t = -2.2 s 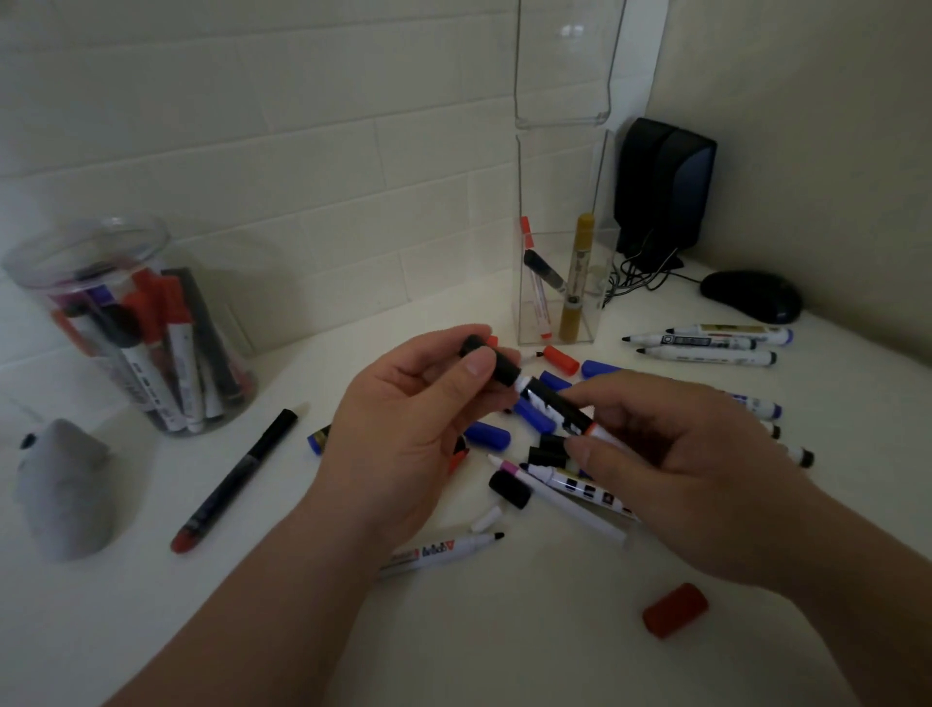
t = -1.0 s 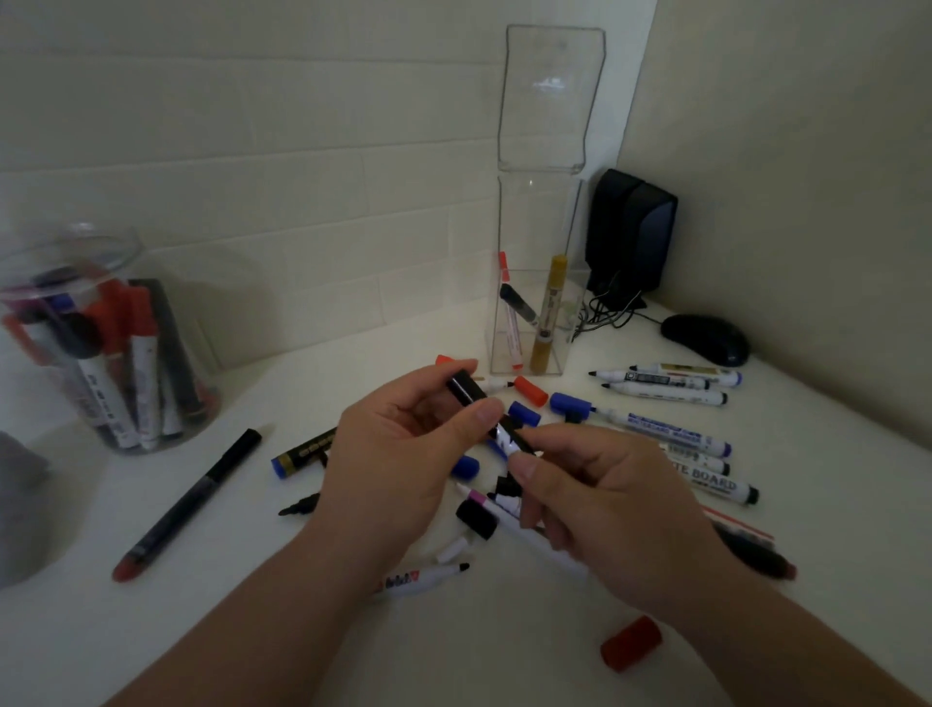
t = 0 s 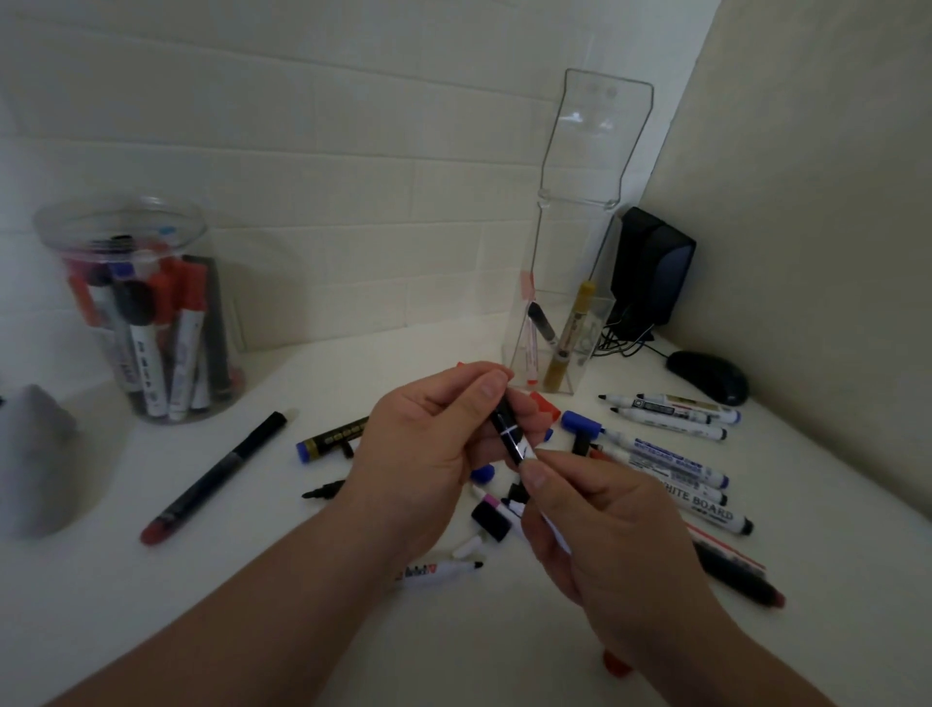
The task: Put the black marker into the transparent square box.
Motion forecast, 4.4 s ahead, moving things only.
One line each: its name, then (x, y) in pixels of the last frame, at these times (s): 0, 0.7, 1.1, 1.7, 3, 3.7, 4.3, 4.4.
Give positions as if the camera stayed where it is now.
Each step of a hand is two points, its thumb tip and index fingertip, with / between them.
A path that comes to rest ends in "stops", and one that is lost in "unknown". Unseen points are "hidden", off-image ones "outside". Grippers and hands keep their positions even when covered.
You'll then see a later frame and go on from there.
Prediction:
black and white marker: (527, 464) (541, 493) (530, 470) (494, 481) (542, 467) (501, 515) (493, 510) (496, 507)
left hand: (488, 386)/(519, 383) (492, 377)/(524, 384) (497, 384)/(540, 403) (436, 338)/(427, 416) (516, 395)/(544, 405) (499, 366)/(530, 451) (479, 361)/(495, 426) (465, 348)/(489, 402)
right hand: (530, 465)/(504, 486) (527, 450)/(497, 481) (530, 463)/(500, 496) (473, 471)/(465, 498) (533, 447)/(526, 508) (488, 508)/(507, 559) (479, 506)/(484, 538) (480, 505)/(484, 523)

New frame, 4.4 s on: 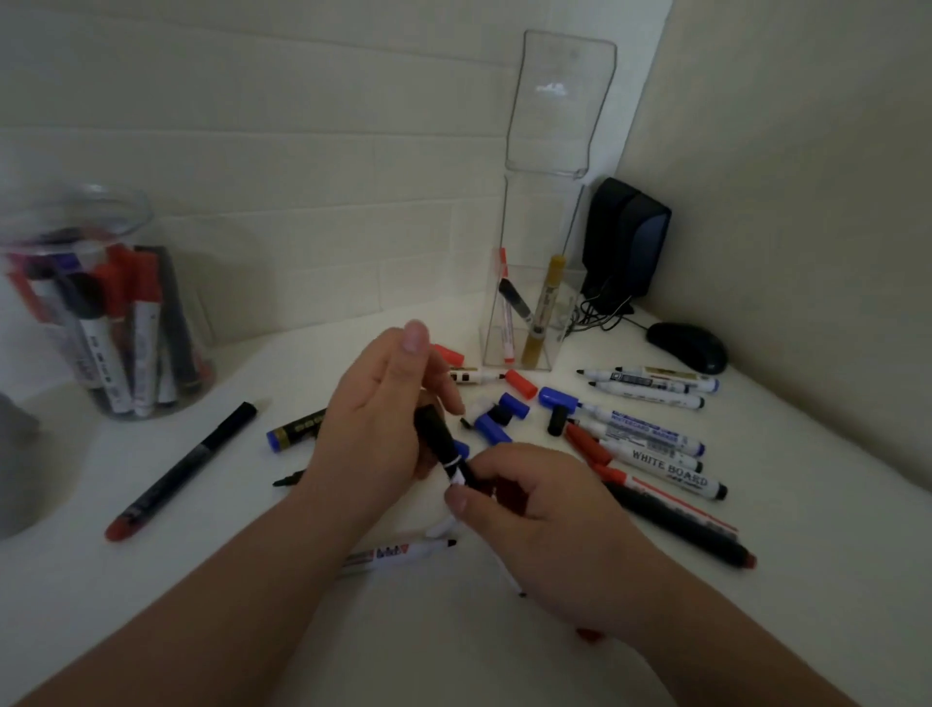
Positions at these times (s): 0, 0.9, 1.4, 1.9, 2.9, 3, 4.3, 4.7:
black and white marker: (469, 484) (537, 265) (513, 296) stops
black marker with red end: (676, 523) (676, 523) (676, 523) (671, 528) (638, 469) (633, 463) (604, 473) (600, 486)
black marker cap: (464, 497) (464, 497) (464, 497) (464, 497) (474, 481) (481, 452) (501, 453) (497, 468)
left hand: (418, 324)/(452, 379) (373, 332)/(353, 378) (397, 390)/(364, 416) (449, 462)/(445, 465) (502, 481)/(501, 480) (500, 459)/(502, 459) (528, 463)/(535, 448) (526, 485)/(541, 468)
right hand: (443, 481)/(449, 499) (538, 209)/(543, 186) (589, 421)/(586, 409) (626, 500)/(623, 487) (582, 426)/(580, 414) (578, 420)/(572, 410) (552, 495)/(514, 456) (542, 503)/(526, 489)

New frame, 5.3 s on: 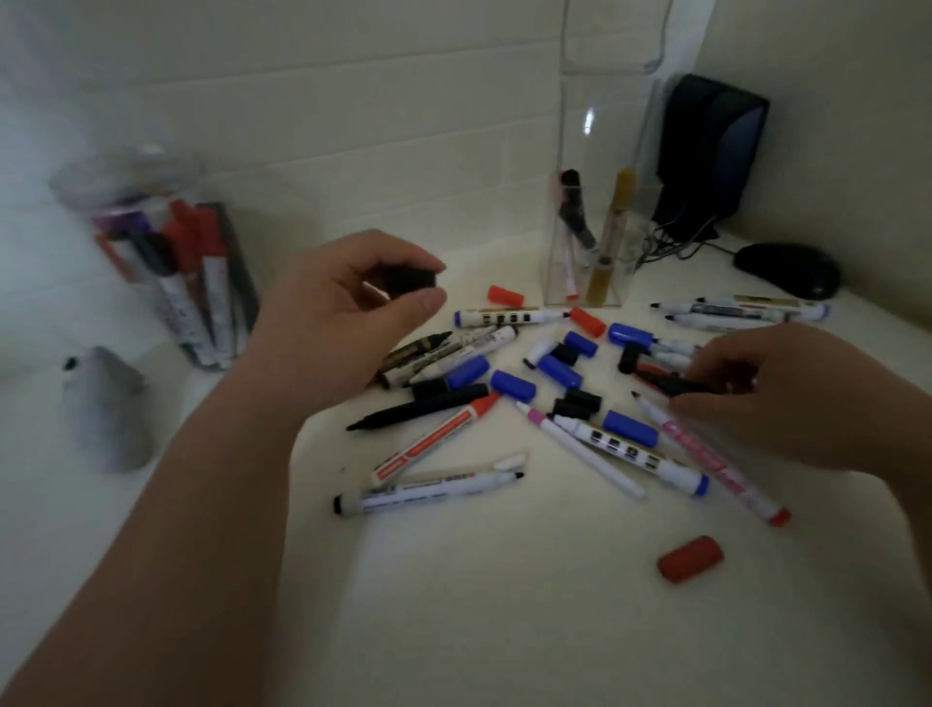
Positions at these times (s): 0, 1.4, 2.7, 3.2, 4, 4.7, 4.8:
black marker with red end: (692, 388) (689, 421) (689, 421) (689, 421) hidden hidden hidden
black marker cap: (412, 280) (517, 315) hidden (346, 238) (314, 240) (518, 299) (533, 309)
white marker with black tip: (427, 488) (690, 305) (585, 373) (516, 495) (533, 487) stops
slim all-black marker: (418, 408) (418, 408) (418, 408) (418, 408) (322, 417) (630, 344) (642, 341)
left hand: (444, 290)/(443, 267) (513, 304)/(541, 315) (501, 280)/(506, 354) (329, 204)/(337, 224) (306, 196)/(300, 264) (496, 280)/(544, 305) (513, 293)/(561, 317)
right hand: (670, 401)/(682, 391) (701, 299)/(678, 295) (585, 359)/(570, 394) (493, 495)/(499, 489) (373, 408)/(392, 407) (615, 325)/(582, 294) (608, 345)/(577, 304)

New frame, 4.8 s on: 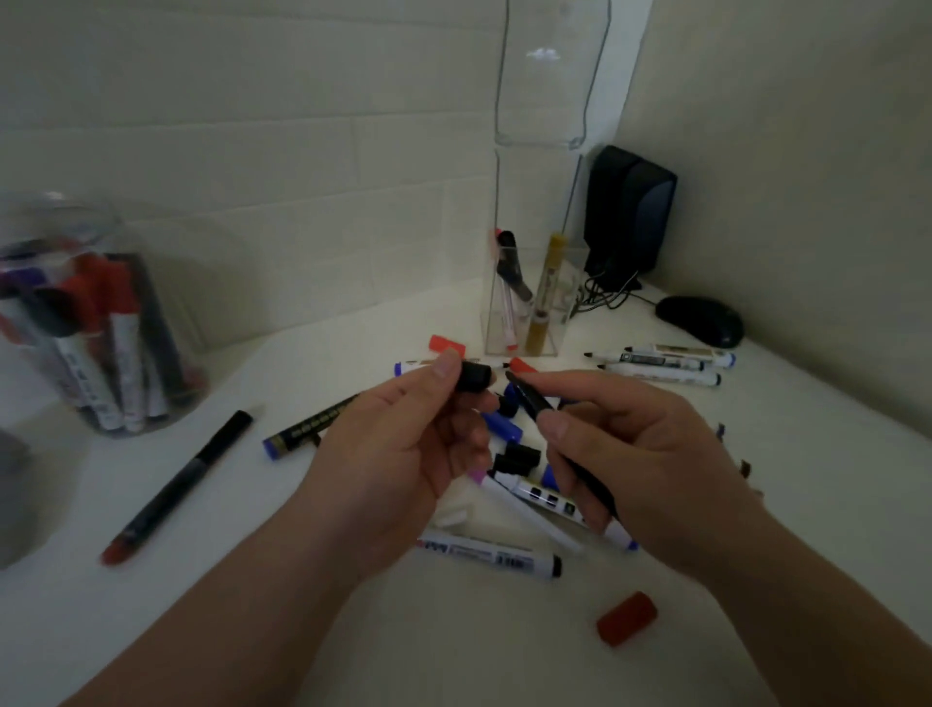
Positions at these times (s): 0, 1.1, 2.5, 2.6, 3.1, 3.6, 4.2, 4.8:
black marker cap: (472, 376) (489, 419) (465, 456) (464, 457) (473, 464) (466, 472) stops
slim all-black marker: (568, 445) (590, 463) (554, 429) (549, 429) (569, 421) (576, 424) (552, 414) (577, 416)
black marker cap: (521, 455) hidden (516, 458) (515, 457) (517, 444) (510, 440) (462, 365) (472, 388)
left hand: (452, 360)/(499, 384) (508, 428)/(529, 435) (483, 474)/(478, 449) (483, 474)/(480, 451) (477, 467)/(490, 446) (504, 435)/(504, 404) (450, 375)/(482, 346) (471, 407)/(491, 338)
right hand: (544, 413)/(513, 374) (524, 464)/(515, 452) (521, 446)/(527, 433) (519, 445)/(525, 431) (523, 451)/(527, 438) (509, 444)/(515, 434) (536, 420)/(511, 433) (556, 419)/(514, 388)

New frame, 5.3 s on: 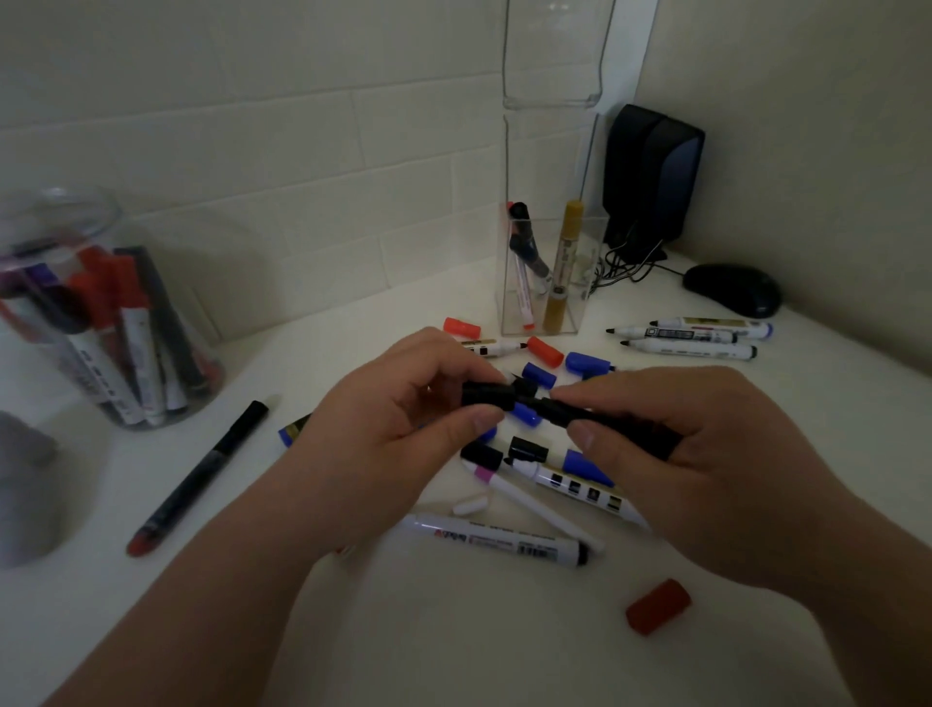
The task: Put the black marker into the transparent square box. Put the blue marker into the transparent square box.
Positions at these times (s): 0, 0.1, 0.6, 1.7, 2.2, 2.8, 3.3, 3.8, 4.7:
white marker with black tip: (495, 538) (495, 538) (495, 538) (495, 538) (495, 538) (495, 538) (495, 538) (435, 599) (486, 576)
slim all-black marker: (609, 423) (610, 421) (608, 433) (595, 453) (567, 470) (550, 481) (521, 501) (492, 516) (492, 516)
black marker cap: (488, 395) (490, 393) (489, 412) (501, 424) (507, 407) (457, 403) (477, 421) (434, 381) (414, 521)
left hand: (494, 408)/(505, 382) (502, 410)/(509, 383) (517, 429)/(510, 407) (529, 444)/(539, 430) (522, 426)/(523, 411) (463, 408)/(463, 384) (487, 421)/(484, 401) (452, 388)/(441, 369) (425, 532)/(413, 512)
right hand: (573, 430)/(526, 383) (576, 428)/(528, 381) (570, 440)/(527, 393) (548, 456)/(534, 453) unknown

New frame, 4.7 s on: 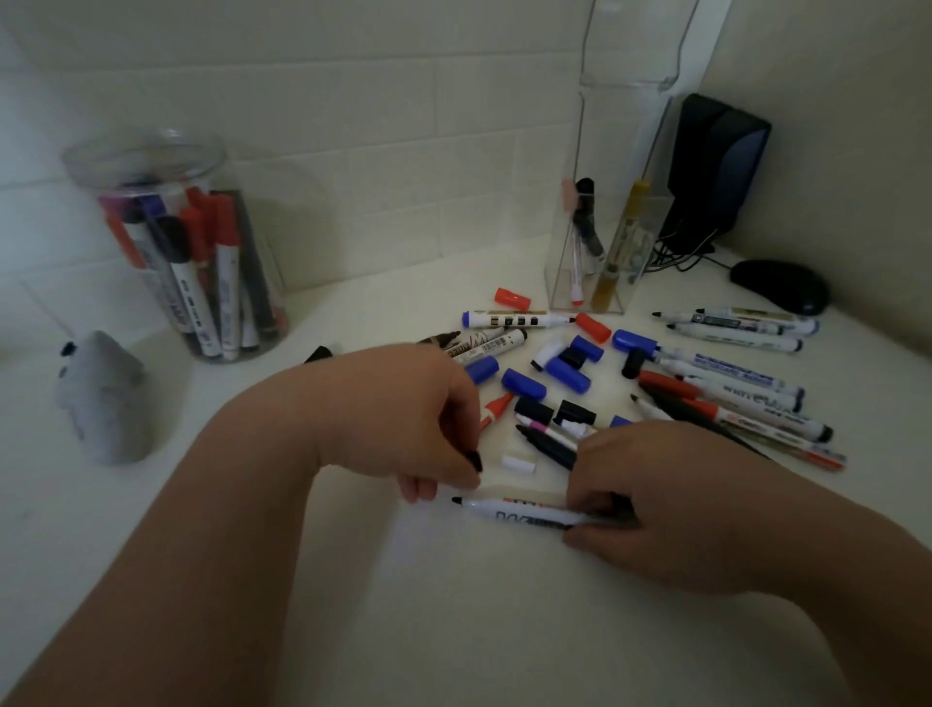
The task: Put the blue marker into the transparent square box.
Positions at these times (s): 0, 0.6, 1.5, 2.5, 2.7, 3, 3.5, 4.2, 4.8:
white marker with black tip: (539, 515) (569, 515) (578, 528) stops
black marker cap: (473, 461) (478, 444) stops
blue marker cap: (524, 385) (524, 385) (524, 385) (519, 295) (521, 291) (524, 286) (577, 299) (700, 331) (678, 348)
white marker with blue end: (515, 319) (515, 319) (515, 319) (515, 319) (499, 314) (498, 290) (534, 291) (586, 322) (575, 330)
left hand: (488, 468)/(477, 450) (495, 458)/(482, 424) (436, 332)/(450, 327) (426, 284)/(436, 267) (433, 285)/(440, 268) (469, 284)/(452, 242) (494, 287)/(514, 296) (565, 320)/(558, 321) (570, 314)/(555, 352)
right hand: (553, 535)/(562, 521) (585, 537)/(575, 484) (546, 444)/(563, 448) (508, 300)/(509, 291) (514, 313)/(514, 305) (511, 289)/(509, 286) (712, 257)/(691, 276) (663, 316)/(650, 319) (660, 356)/(641, 309)

